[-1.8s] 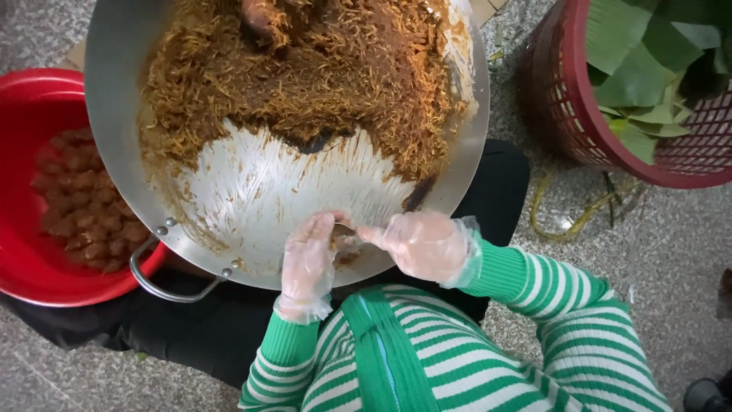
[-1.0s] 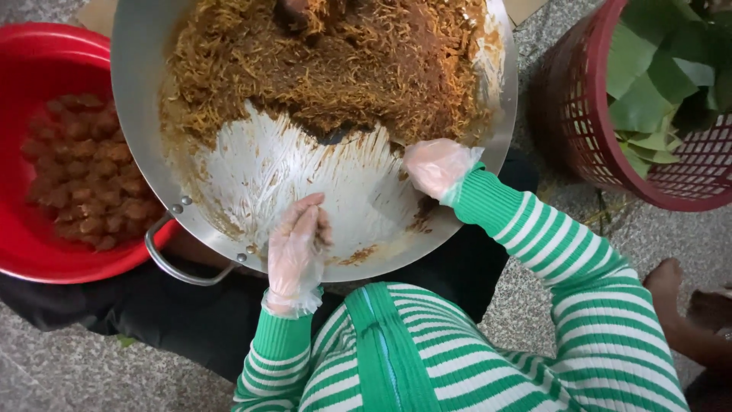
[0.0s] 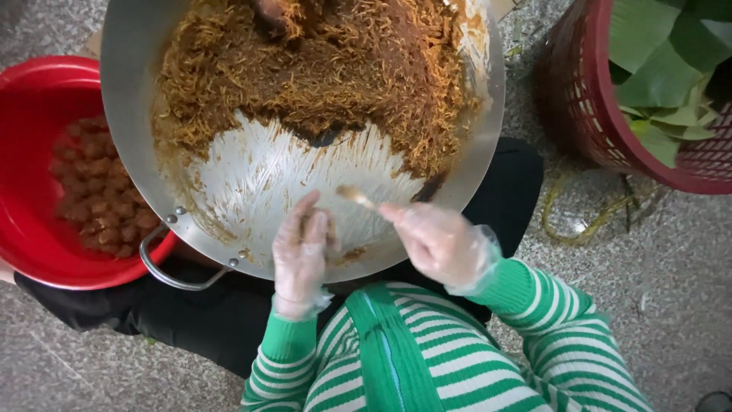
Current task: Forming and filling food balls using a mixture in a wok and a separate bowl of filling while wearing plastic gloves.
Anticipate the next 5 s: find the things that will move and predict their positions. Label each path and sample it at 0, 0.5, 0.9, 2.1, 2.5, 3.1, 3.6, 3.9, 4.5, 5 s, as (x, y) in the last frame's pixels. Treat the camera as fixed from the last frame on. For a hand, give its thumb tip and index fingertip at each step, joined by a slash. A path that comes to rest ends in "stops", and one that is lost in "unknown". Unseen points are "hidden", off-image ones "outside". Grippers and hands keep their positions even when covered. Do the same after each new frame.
small metal spoon: (366, 203) (382, 188) (384, 185) (385, 184) (386, 181) (427, 161) (424, 164) (411, 171) (376, 212) (355, 248)
brown filling ball: (309, 229) (308, 232) (307, 212) (304, 233) (300, 235) (171, 268) (85, 319) (88, 291) (74, 228) hidden
brown filling ball: hidden hidden hidden hidden hidden hidden hidden (403, 168) (358, 212) (341, 246)
left hand: (316, 218)/(323, 195) (313, 219)/(301, 186) (306, 221)/(303, 198) (296, 224)/(308, 221) (272, 217)/(310, 221) (137, 281)/(142, 228) (47, 338)/(38, 292) (66, 297)/(59, 275) (56, 255)/(27, 248) (321, 233)/(353, 218)
right hand: (401, 224)/(379, 212) (405, 204)/(395, 191) (406, 203)/(398, 191) (402, 203)/(397, 193) (409, 200)/(399, 188) (445, 193)/(446, 165) (433, 188)/(446, 181) (422, 192)/(429, 184) (404, 219)/(399, 220) (386, 252)/(369, 242)

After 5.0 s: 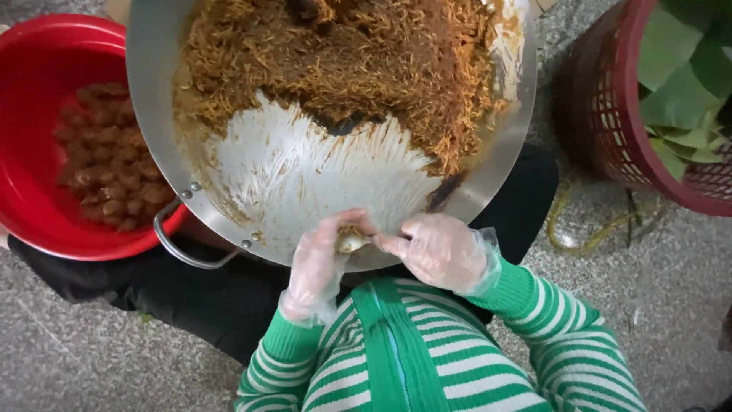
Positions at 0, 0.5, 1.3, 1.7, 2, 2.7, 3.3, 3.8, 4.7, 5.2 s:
small metal spoon: (361, 240) (364, 235) (437, 173) (427, 187) (360, 224) (405, 196) (445, 176) (404, 217) (386, 215) (398, 206)
brown filling ball: (348, 237) (346, 244) (319, 226) (324, 218) (333, 223) (319, 227) (312, 227) (312, 216) (325, 234) (317, 233)
left hand: (328, 222)/(361, 210) (337, 214)/(353, 217) (306, 204)/(333, 196) (311, 198)/(327, 186) (310, 197)/(343, 189) (322, 210)/(326, 185) (284, 215)/(335, 217) (290, 198)/(318, 194) (330, 214)/(335, 194) (310, 203)/(323, 184)
right hand: (394, 247)/(377, 236) (400, 240)/(378, 226) (457, 200)/(453, 187) (439, 206)/(441, 208) (406, 226)/(374, 219) (442, 213)/(415, 197) (464, 193)/(450, 180) (419, 230)/(420, 230) (427, 224)/(406, 218) (426, 221)/(412, 211)

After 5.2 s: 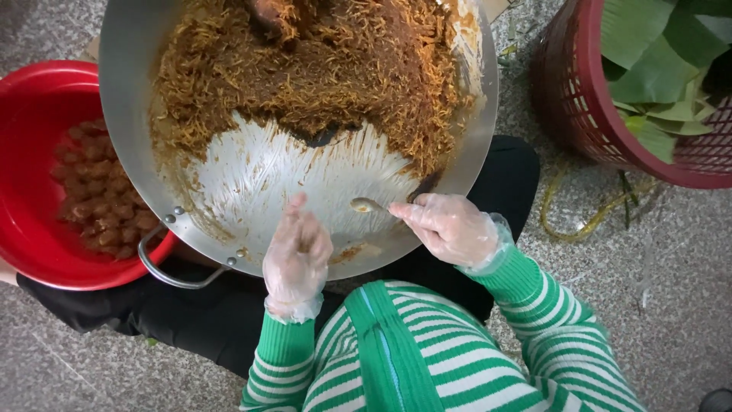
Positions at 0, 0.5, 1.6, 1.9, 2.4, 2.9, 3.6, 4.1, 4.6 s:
small metal spoon: (379, 208) (387, 197) (390, 199) (389, 200) (387, 201) (387, 201) (388, 201) (390, 196) (443, 158)
brown filling ball: (303, 243) (305, 230) (299, 243) (315, 217) (312, 239) (304, 230) (305, 241) (279, 243) hidden
left hand: (293, 214)/(304, 194) (275, 217)/(310, 195) (279, 216)/(301, 199) (310, 224)/(309, 202) (304, 221)/(323, 221) (323, 233)/(318, 209) (285, 213)/(304, 202) (263, 227)/(270, 209) (39, 239)/(28, 228)
right hand: (408, 220)/(394, 212) (411, 209)/(398, 199) (407, 211)/(399, 199) (408, 212)/(400, 199) (407, 213)/(399, 202) (407, 213)/(401, 203) (407, 213)/(398, 202) (416, 208)/(406, 195) (466, 169)/(462, 155)

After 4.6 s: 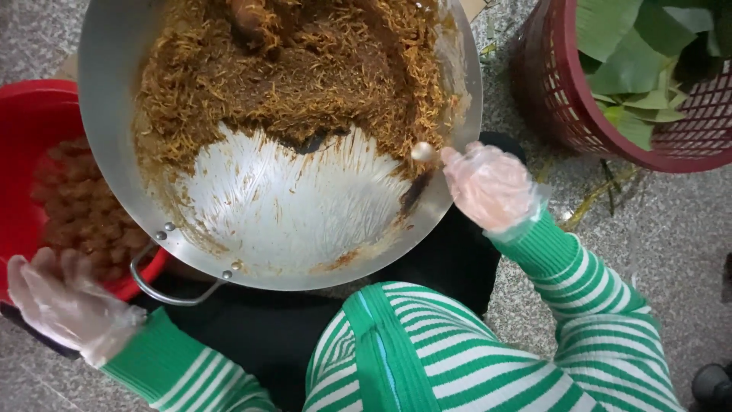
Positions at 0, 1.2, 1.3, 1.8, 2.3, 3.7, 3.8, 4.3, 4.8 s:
small metal spoon: (432, 156) (414, 180) (411, 184) (379, 216) (358, 225) (410, 163) (410, 163) (436, 141) (435, 143)
brown filling ball: hidden (401, 175) (400, 182) (345, 223) (344, 237) (308, 239) (309, 238) (316, 230) (324, 245)
left hand: (23, 261)/(10, 251) (309, 266)/(304, 251) (310, 264)/(307, 249) (317, 215)/(354, 202) (327, 213)/(348, 207) (279, 213)/(308, 217) (286, 218)/(309, 218) (329, 238)/(318, 201) (310, 230)/(330, 237)
right hand: (456, 166)/(451, 152) (441, 199)/(435, 190) (433, 202)/(424, 192) (391, 223)/(378, 219) (372, 231)/(373, 220) (427, 179)/(417, 165) (427, 178)/(418, 165) (447, 170)/(448, 152) (446, 168)/(449, 151)

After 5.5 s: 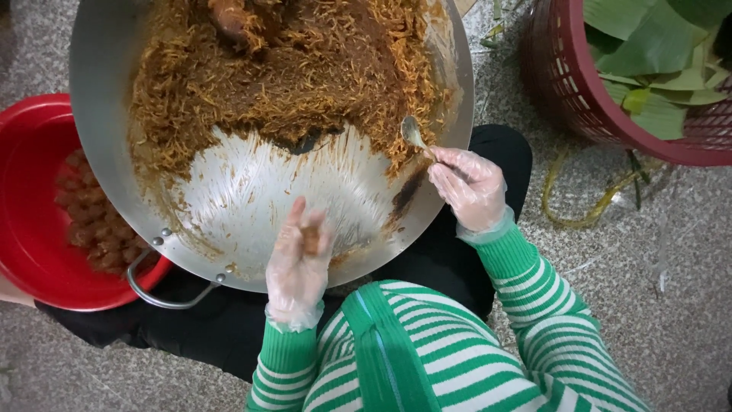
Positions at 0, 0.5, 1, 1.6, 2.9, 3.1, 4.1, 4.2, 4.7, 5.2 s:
small metal spoon: (422, 144) (419, 145) (418, 146) (418, 146) (403, 158) (425, 156) (371, 216) (358, 218) (342, 237) (370, 207)
brown filling ball: (309, 240) (302, 257) (303, 253) (312, 230) (299, 240) (206, 302) hidden hidden hidden hidden
brown filling ball: hidden hidden hidden hidden hidden hidden (350, 217) (338, 219) (327, 239) (312, 245)
left hand: (289, 227)/(302, 207) (266, 242)/(312, 252) (287, 230)/(298, 201) (303, 232)/(307, 210) (281, 240)/(286, 219) (165, 289)/(173, 284) (178, 301)/(143, 269) (197, 261)/(211, 230) (323, 234)/(336, 218) (301, 221)/(315, 229)
right hand: (435, 169)/(436, 152) (432, 169)/(435, 152) (432, 169)/(435, 152) (431, 169)/(434, 152) (419, 173)/(416, 163) (437, 173)/(433, 157) (400, 216)/(377, 213) (390, 218)/(373, 221) (382, 238)/(353, 228) (411, 159)/(409, 149)

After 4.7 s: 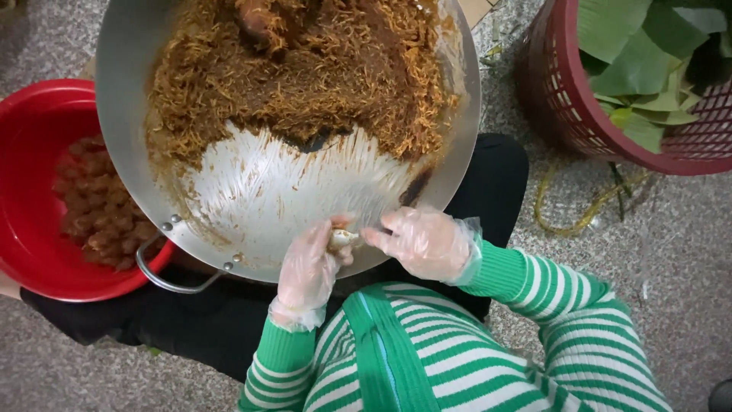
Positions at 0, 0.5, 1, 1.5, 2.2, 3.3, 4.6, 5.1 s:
small metal spoon: (352, 237) (379, 210) (402, 187) (360, 219) (373, 214) (385, 206) (438, 139) (435, 139)
brown filling ball: (337, 238) (322, 244) (308, 239) (332, 230) (350, 229) (346, 238) (312, 231) (305, 247)
left hand: (334, 233)/(346, 219) (312, 219)/(325, 228) (294, 217)/(314, 214) (341, 224)/(345, 216) (351, 229)/(346, 199) (352, 241)/(351, 204) (294, 222)/(303, 206) (274, 241)/(322, 248)
right hand: (392, 239)/(363, 228) (420, 166)/(417, 156) (416, 191)/(423, 199) (392, 227)/(373, 220) (414, 233)/(388, 209) (387, 229)/(387, 225) (445, 160)/(442, 159) (439, 159)/(436, 163)

